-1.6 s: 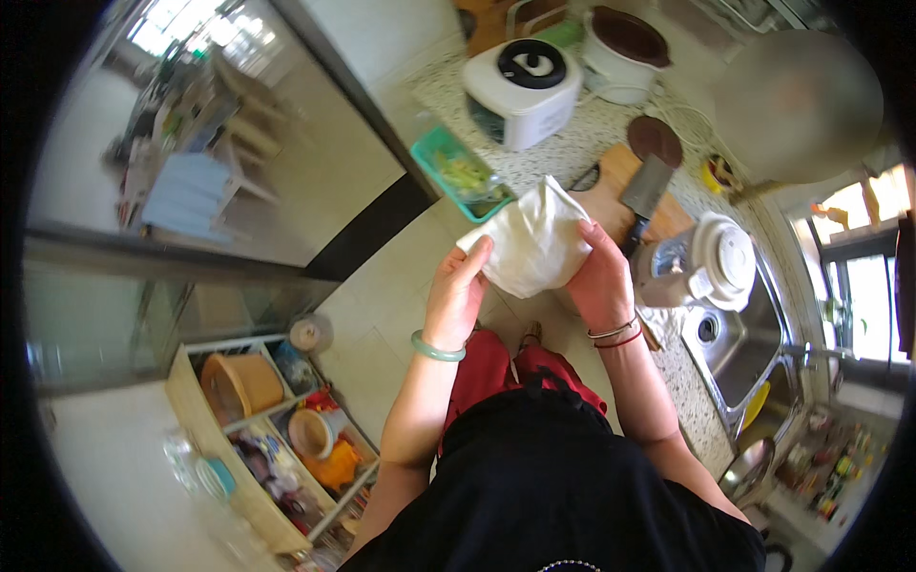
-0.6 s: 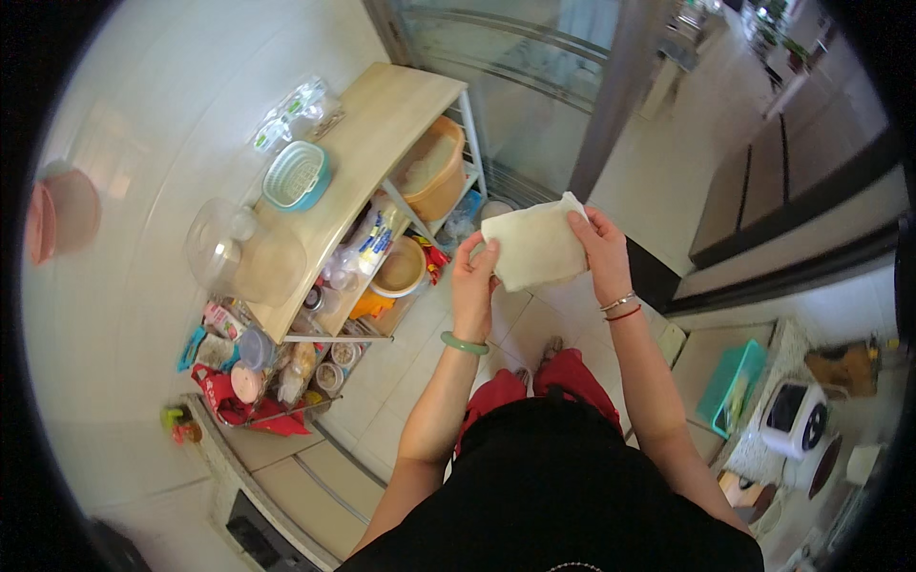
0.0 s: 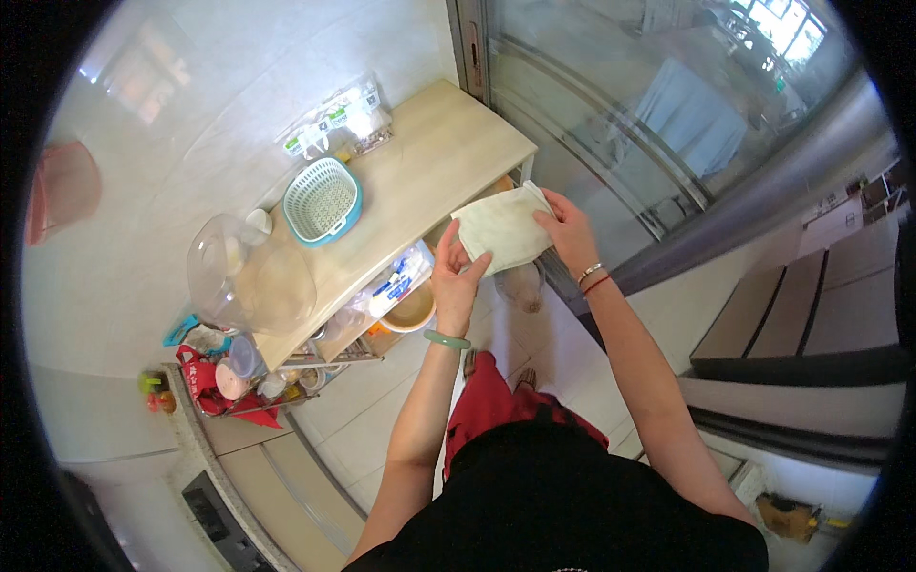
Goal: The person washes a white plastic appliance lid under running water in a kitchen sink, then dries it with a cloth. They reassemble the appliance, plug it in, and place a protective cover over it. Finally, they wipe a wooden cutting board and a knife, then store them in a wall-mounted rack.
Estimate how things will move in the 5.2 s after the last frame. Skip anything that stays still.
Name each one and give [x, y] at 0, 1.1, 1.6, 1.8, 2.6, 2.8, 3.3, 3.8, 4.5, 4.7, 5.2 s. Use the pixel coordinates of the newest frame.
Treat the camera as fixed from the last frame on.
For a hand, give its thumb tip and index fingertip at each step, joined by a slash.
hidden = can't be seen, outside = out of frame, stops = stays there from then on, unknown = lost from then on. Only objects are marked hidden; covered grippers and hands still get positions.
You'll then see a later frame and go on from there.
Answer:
folded white cloth: [504, 229] [484, 159] [493, 163] [493, 163] hidden hidden hidden hidden hidden hidden hidden
left hand: [490, 255]/[458, 219] [481, 186]/[472, 163] [588, 235]/[627, 245] [680, 411]/[702, 425] outside outside outside outside outside outside outside
right hand: [534, 213]/[535, 194] [496, 163]/[503, 150] [683, 349]/[667, 300] [682, 521]/[701, 472] outside outside outside outside outside outside outside

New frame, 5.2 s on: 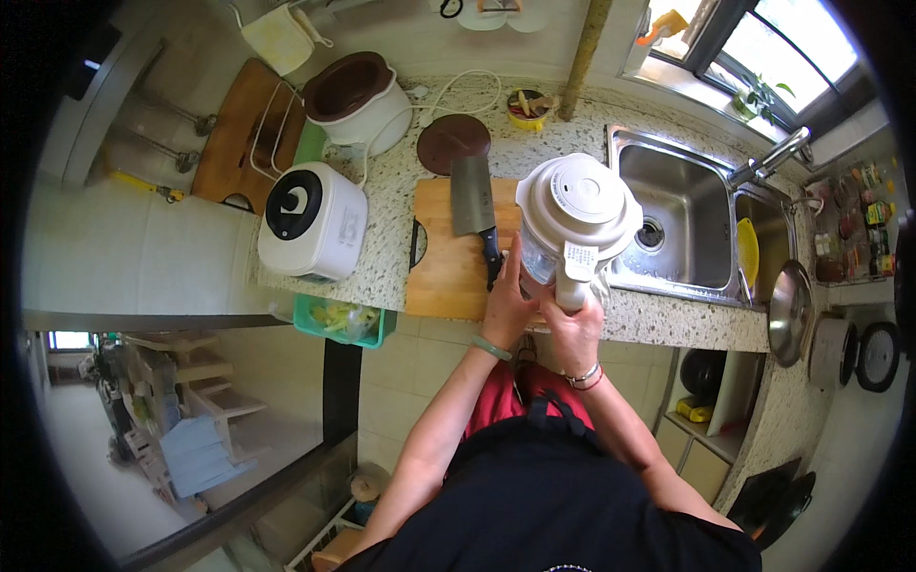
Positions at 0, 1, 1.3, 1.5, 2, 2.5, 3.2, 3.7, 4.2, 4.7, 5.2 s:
glass blender jug with white lid: [572, 222] [236, 163] [228, 167] [229, 170] [228, 160] [250, 163] [269, 176] [244, 173] [251, 172] [234, 181] [226, 178]
left hand: [554, 289]/[512, 233] [273, 226]/[236, 195] [254, 227]/[243, 202] [263, 231]/[241, 202] [249, 218]/[242, 186] [227, 191]/[233, 171] [283, 227]/[262, 209] [217, 232]/[232, 199] [234, 247]/[246, 220] [239, 252]/[226, 243] [316, 227]/[307, 201]
right hand: [538, 293]/[546, 283] [223, 240]/[231, 226] [212, 242]/[217, 224] [211, 239]/[216, 223] [213, 234]/[222, 222] [302, 135]/[313, 134] [300, 171]/[312, 155] [316, 167]/[322, 147] [307, 167]/[318, 155] [298, 173]/[304, 158] [444, 111]/[445, 113]

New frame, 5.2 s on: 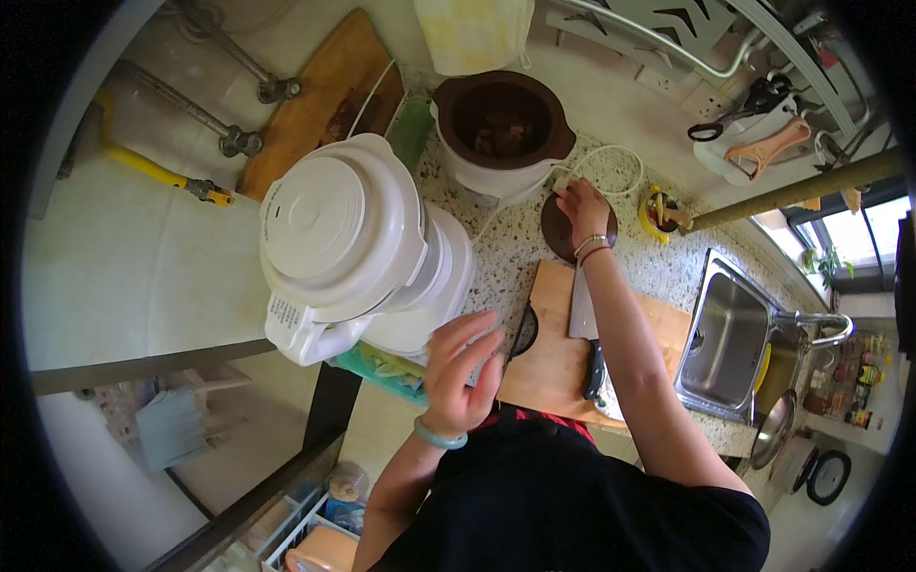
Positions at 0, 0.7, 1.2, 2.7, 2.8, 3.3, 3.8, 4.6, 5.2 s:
glass blender jug with white lid: [343, 240] [343, 240] [343, 240] [343, 240] [343, 240] [343, 240] [343, 240] [343, 240] [362, 240]
white power cord: [604, 170] [603, 180] [617, 317] [270, 325] [298, 335] [341, 353] [342, 334] [413, 324] [393, 324]
left hand: [485, 358]/[487, 329] [542, 261]/[546, 249] [585, 227]/[622, 228] [273, 262]/[277, 248] [297, 295]/[300, 282] [340, 265]/[340, 250] [356, 215]/[356, 203] [346, 241]/[369, 234] [371, 231]/[407, 228]
right hand: [581, 181]/[576, 179] [591, 177]/[586, 180] [539, 384]/[531, 373] [360, 400]/[341, 381] [398, 393]/[384, 380] [434, 374]/[446, 370] [422, 365]/[431, 357] [515, 290]/[516, 279] [504, 282]/[496, 273]

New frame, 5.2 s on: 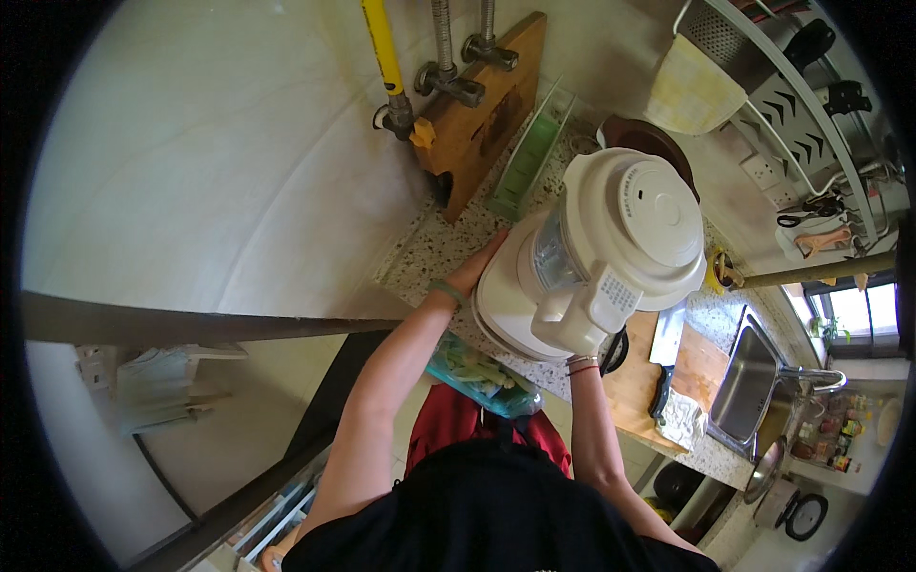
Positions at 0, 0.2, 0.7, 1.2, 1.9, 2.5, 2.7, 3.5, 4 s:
glass blender jug with white lid: [618, 240] [626, 253] [642, 326] [566, 565] hidden hidden hidden hidden hidden
white blender base: [515, 293] [515, 298] [525, 329] [498, 450] outside outside outside outside outside
white power cord: [484, 329] [488, 339] [500, 381] [525, 490] outside outside outside outside outside
left hand: [504, 230]/[523, 236] [502, 236]/[522, 236] [490, 290]/[503, 269] [424, 479]/[422, 437] outside outside outside outside outside
right hand: [593, 307]/[583, 297] [589, 305]/[582, 297] [614, 308]/[601, 302] [561, 331]/[542, 328] [459, 547]/[443, 533] outside outside/[232, 570] [202, 552]/[207, 544] [203, 540]/[209, 531]

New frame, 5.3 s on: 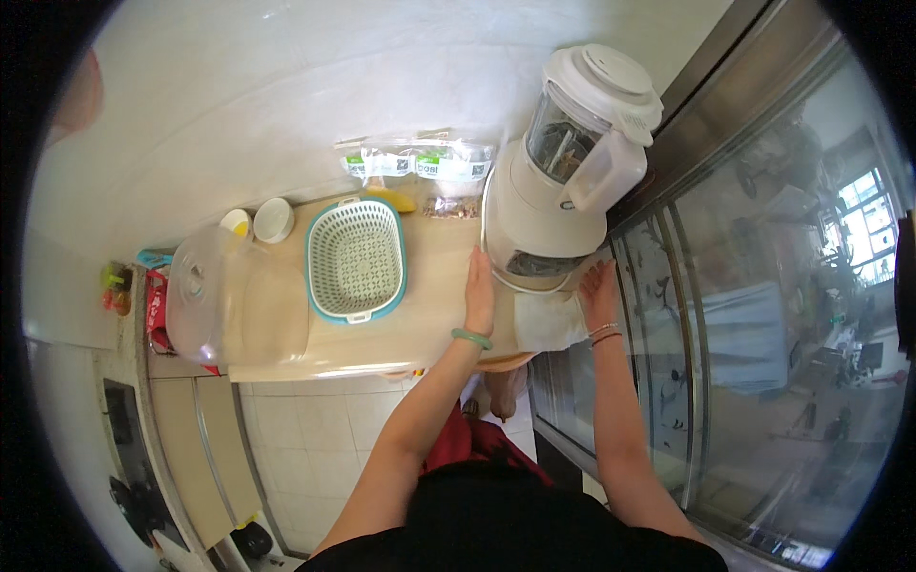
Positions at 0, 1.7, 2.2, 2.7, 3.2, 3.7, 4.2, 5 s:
clear plastic cover: [233, 297] [249, 283] [167, 255] [640, 11] [658, 38] [616, 83] [594, 119] [580, 134]
left hand: [483, 250]/[479, 249] [209, 333]/[230, 319] [134, 369]/[126, 313] [326, 87]/outside [604, 13]/outside [560, 88]/[524, 44] [542, 143]/[513, 99] [535, 168]/[504, 125]
right hand: [613, 260]/[598, 259] [298, 318]/[308, 298] [277, 292]/[286, 260] [800, 221]/[722, 129] [749, 101]/[700, 83] [691, 128]/[652, 116] [654, 159]/[621, 148] [649, 171]/[620, 158]

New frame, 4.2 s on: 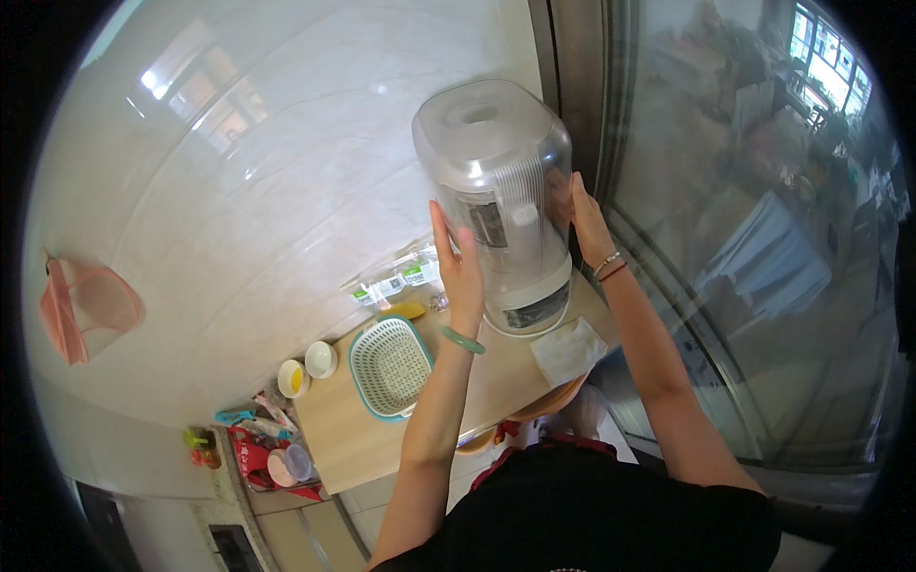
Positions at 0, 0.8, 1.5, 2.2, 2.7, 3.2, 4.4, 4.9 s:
left hand: [465, 229]/[431, 204] [476, 248]/[440, 225] [520, 333]/[553, 306] outside outside outside outside outside
right hand: [575, 175]/[552, 180] [581, 187]/[561, 187] [685, 393]/[660, 340] unknown

